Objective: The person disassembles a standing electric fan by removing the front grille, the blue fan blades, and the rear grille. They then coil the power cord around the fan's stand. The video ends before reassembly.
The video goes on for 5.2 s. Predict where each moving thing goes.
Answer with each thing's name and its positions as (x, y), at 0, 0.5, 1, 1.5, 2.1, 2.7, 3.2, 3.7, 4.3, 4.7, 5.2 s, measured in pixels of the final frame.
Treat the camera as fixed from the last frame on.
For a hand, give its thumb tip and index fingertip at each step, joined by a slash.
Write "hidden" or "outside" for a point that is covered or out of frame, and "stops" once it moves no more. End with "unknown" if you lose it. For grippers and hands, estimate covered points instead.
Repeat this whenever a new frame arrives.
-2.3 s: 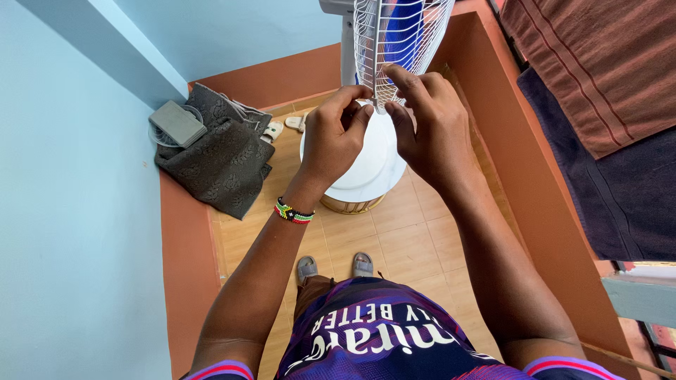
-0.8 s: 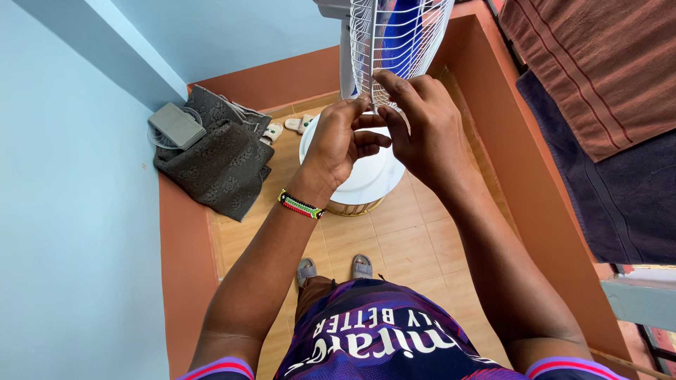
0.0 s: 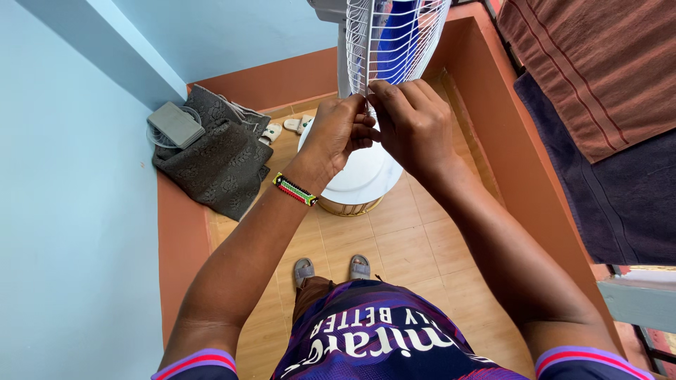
white wire front grille: (407, 34) (407, 34) (407, 34) (407, 34) (407, 34) (407, 34) (407, 34) outside outside outside outside
blue fan blades: (397, 37) (397, 37) (397, 37) (397, 37) (397, 37) (397, 37) (397, 37) outside outside outside outside
white standing fan with rear grille: (349, 47) (349, 47) (349, 47) (349, 47) (349, 47) (349, 47) (349, 47) (336, 34) (324, 40) (316, 43) (327, 34)
left hand: (364, 94)/(371, 112) (368, 118)/(370, 107) (359, 67)/(350, 62) outside outside outside outside outside outside outside outside
right hand: (374, 95)/(376, 83) (378, 86)/(377, 79) (401, 71)/(402, 60) outside outside outside outside outside outside outside outside

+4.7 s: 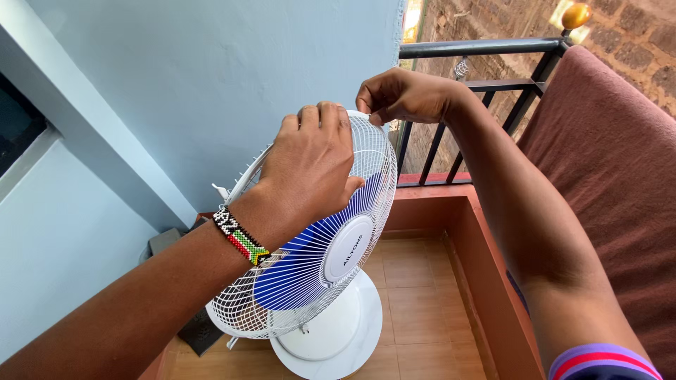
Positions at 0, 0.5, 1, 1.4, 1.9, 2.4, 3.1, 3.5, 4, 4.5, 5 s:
white wire front grille: (325, 232) (332, 231) (330, 229) (355, 198) (354, 212) (348, 226) (358, 254) (356, 303) (259, 366) (183, 361) (252, 361)
white round grille cap: (350, 248) (355, 250) (343, 259) (367, 247) (355, 264) hidden hidden outside outside outside outside
blue fan blades: (312, 241) (317, 241) (319, 241) (331, 222) stops
white standing fan with rear grille: (277, 264) (285, 264) (271, 274) outside stops
left hand: (357, 187)/(325, 114) (362, 186)/(322, 127) (357, 132)/(347, 110) (267, 254)/(266, 240) (278, 319)/(267, 293) (276, 342)/(265, 304) (269, 365)/(248, 326) (244, 340)/(258, 343) (202, 377)/(197, 366) outside/(185, 365) outside/(175, 372)
right hand: (373, 126)/(364, 121) (375, 114)/(356, 99) (292, 279)/(329, 220) (287, 289)/(313, 236) (283, 300)/(287, 270) (282, 284)/(299, 261) (326, 297)/(331, 295) (297, 320)/(338, 298) outside outside outside

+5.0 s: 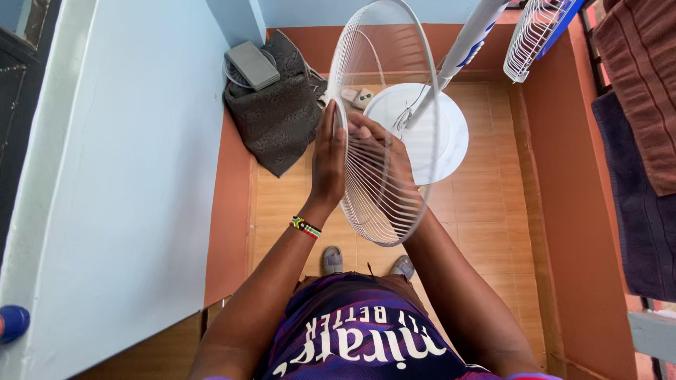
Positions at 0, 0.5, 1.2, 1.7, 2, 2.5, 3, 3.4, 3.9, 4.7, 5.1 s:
white wire front grille: (380, 125) (352, 130) (399, 132) (359, 118) (363, 119) (367, 121) (401, 139) (389, 139) (378, 141) (357, 124) (308, 114)
white round grille cap: (340, 118) (349, 133) (358, 122) (356, 121) (367, 120) (369, 123) (355, 117) (331, 61) (332, 137) (320, 140) (311, 152)
left hand: (339, 135)/(332, 106) (324, 133)/(339, 128) (341, 119)/(337, 98) (327, 123)/(353, 114) (335, 126)/(358, 117) (353, 126)/(370, 119) (357, 128)/(358, 111) (340, 70)/(308, 42) (338, 142)/(346, 105) (273, 155)/(274, 155) (248, 172)/(251, 173)
right hand: (363, 130)/(344, 122) (346, 151)/(338, 129) (376, 122)/(375, 113) (355, 131)/(354, 114) (367, 150)/(358, 143) (372, 155)/(358, 141) (392, 125)/(385, 114) (365, 141)/(373, 119) (361, 182)/(362, 180) (334, 176)/(328, 153) (324, 197)/(310, 176)

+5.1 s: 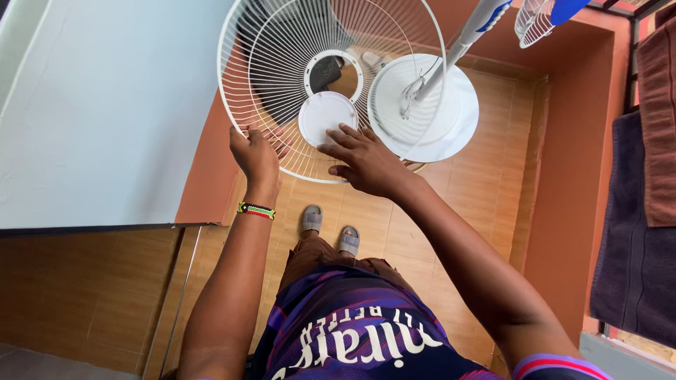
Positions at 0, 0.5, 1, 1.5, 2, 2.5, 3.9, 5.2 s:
white wire front grille: (333, 74) (279, 53) (282, 101) (282, 130) (313, 140) stops
white round grille cap: (327, 119) (296, 92) (293, 123) (292, 148) (318, 155) stops
blue fan blades: (568, 8) hidden hidden hidden hidden hidden (541, 51) (543, 49)
white standing fan with rear grille: (481, 21) (481, 21) (481, 21) (481, 21) (481, 21) (481, 21) (468, 66) (539, 62)
left hand: (254, 126)/(257, 128) (256, 121)/(239, 114) (271, 135)/(269, 133) (273, 153)/(273, 153) (271, 149)/(272, 150) (331, 133)/(333, 133) (445, 69)/(448, 64) (515, 12)/(511, 15)
right hand: (331, 173)/(320, 146) (323, 127)/(348, 117) (304, 134)/(311, 127) (302, 156)/(307, 150) (295, 144)/(303, 138) (336, 129)/(340, 123) (466, 98)/(478, 86) (509, 46)/(526, 50)

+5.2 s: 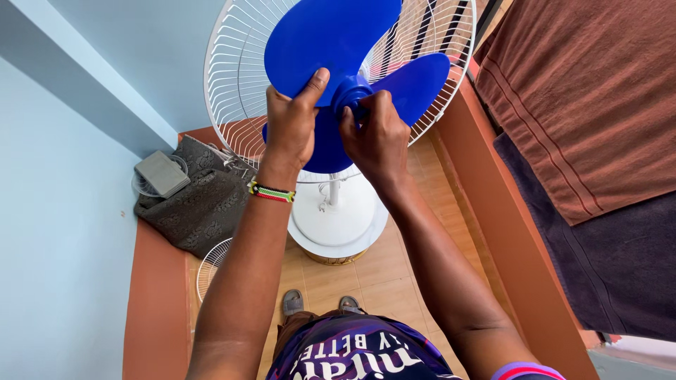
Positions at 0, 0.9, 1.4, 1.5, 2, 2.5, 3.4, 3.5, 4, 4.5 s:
blue fan blades: (350, 93) (346, 88) (354, 91) (358, 88) (356, 85) (363, 79) (373, 81) (380, 81) (390, 76) (383, 78)
blue blade lock nut: (356, 103) (353, 98) (362, 97) (365, 95) (363, 92) (370, 86) (378, 94) (387, 93) (401, 91) (394, 90)
left hand: (325, 68)/(323, 73) (302, 92)/(299, 80) (307, 104)/(303, 89) (310, 113)/(315, 96) (311, 115)/(318, 99) (323, 116)/(341, 102) (346, 62)/(352, 52) (351, 64)/(353, 56) (359, 82)/(363, 91) (345, 97)/(344, 107)
right hand: (347, 107)/(368, 104) (346, 101)/(363, 96) (357, 98)/(369, 93) (359, 95)/(372, 91) (354, 92)/(366, 87) (363, 85)/(370, 82) (373, 108)/(387, 90) (380, 97)/(399, 87) (402, 91)/(405, 94) (402, 87)/(402, 90)

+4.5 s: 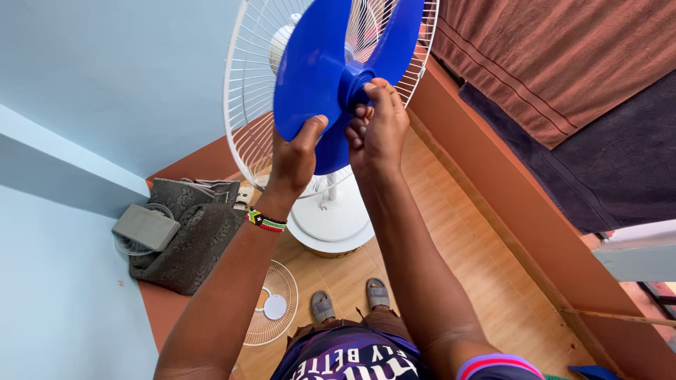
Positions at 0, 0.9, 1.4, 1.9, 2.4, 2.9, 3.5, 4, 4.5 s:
blue blade lock nut: (365, 91) (370, 92) (360, 101) (352, 96) (356, 89) (355, 88) (360, 92) (362, 90) (357, 97)
left hand: (322, 116)/(325, 125) (327, 115)/(329, 119) (339, 188)/(338, 172) (339, 119)/(339, 85) (335, 138)/(334, 90) (336, 140)/(335, 96) (337, 144)/(338, 101) (340, 137)/(338, 99) (340, 143)/(339, 107)
right hand: (373, 85)/(374, 88) (387, 72)/(374, 114) (359, 114)/(366, 90) (343, 103)/(354, 86) (356, 89)/(372, 77) (347, 99)/(363, 87) (362, 109)/(357, 95) (367, 96)/(381, 75) (353, 115)/(367, 103)

